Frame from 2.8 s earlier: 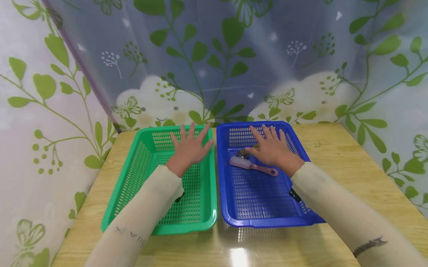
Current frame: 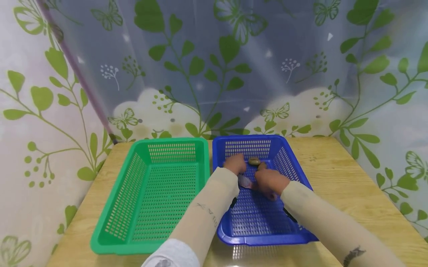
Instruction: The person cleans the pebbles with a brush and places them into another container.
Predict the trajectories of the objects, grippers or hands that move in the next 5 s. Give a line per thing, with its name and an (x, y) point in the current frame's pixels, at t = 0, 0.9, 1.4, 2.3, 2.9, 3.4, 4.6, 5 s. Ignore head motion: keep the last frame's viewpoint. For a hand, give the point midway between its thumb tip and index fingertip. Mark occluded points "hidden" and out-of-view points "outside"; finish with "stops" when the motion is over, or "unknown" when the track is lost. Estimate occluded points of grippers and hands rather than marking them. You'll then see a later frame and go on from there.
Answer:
pink scrub brush: (253, 185) (257, 190) (253, 186) (262, 158) (260, 149) (258, 151) (253, 159) (254, 158)
round brown-gray pebble: hidden hidden hidden (244, 150) (243, 150) (242, 152) (240, 158) (241, 158)
left hand: (242, 162) (243, 162) (249, 160) (244, 150) (241, 149) (242, 151) (243, 154) (243, 156)
right hand: (257, 187) (261, 192) (261, 190) (265, 161) (263, 148) (258, 152) (254, 159) (255, 160)

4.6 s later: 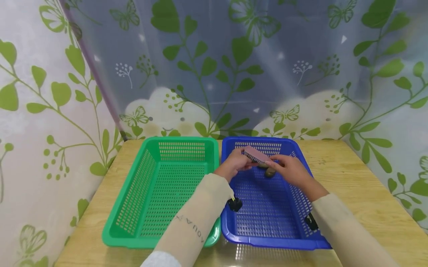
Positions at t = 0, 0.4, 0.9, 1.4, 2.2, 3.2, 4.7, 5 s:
pink scrub brush: (263, 159) (265, 159) (266, 158) (272, 153) (263, 159) stops
right hand: (264, 160) (264, 160) (267, 162) (272, 158) (264, 164) stops

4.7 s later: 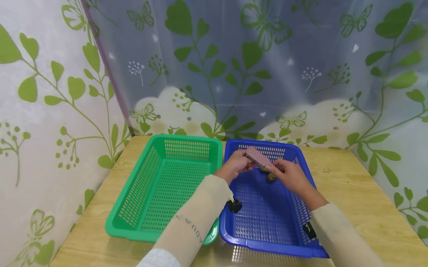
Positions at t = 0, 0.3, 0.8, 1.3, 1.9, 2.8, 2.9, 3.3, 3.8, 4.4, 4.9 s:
pink scrub brush: (265, 162) (268, 162) (274, 159) (266, 162) (274, 159) (269, 161) (269, 160) (271, 159) (277, 156) (267, 161) (274, 158)
right hand: (267, 167) (268, 165) (273, 161) (266, 165) (273, 162) (269, 165) (269, 164) (271, 163) (275, 159) (267, 164) (274, 162)

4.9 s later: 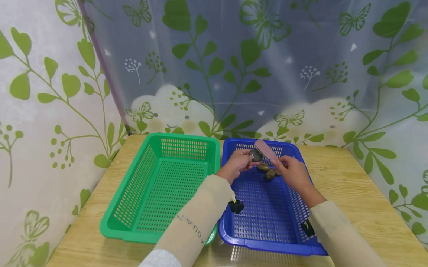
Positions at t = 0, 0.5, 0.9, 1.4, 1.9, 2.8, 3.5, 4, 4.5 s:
pink scrub brush: (272, 156) (271, 151) (264, 161) (274, 156) (271, 153) (273, 155) stops
right hand: (272, 160) (270, 157) (264, 165) (272, 159) stops

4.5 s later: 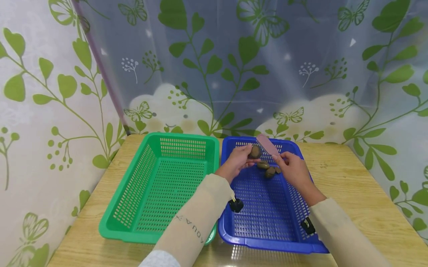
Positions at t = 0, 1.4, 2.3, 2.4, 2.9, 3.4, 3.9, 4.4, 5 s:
pink scrub brush: (274, 152) (266, 155) (270, 148) (267, 152) (266, 155) (277, 149) (270, 149) (266, 156) (271, 152)

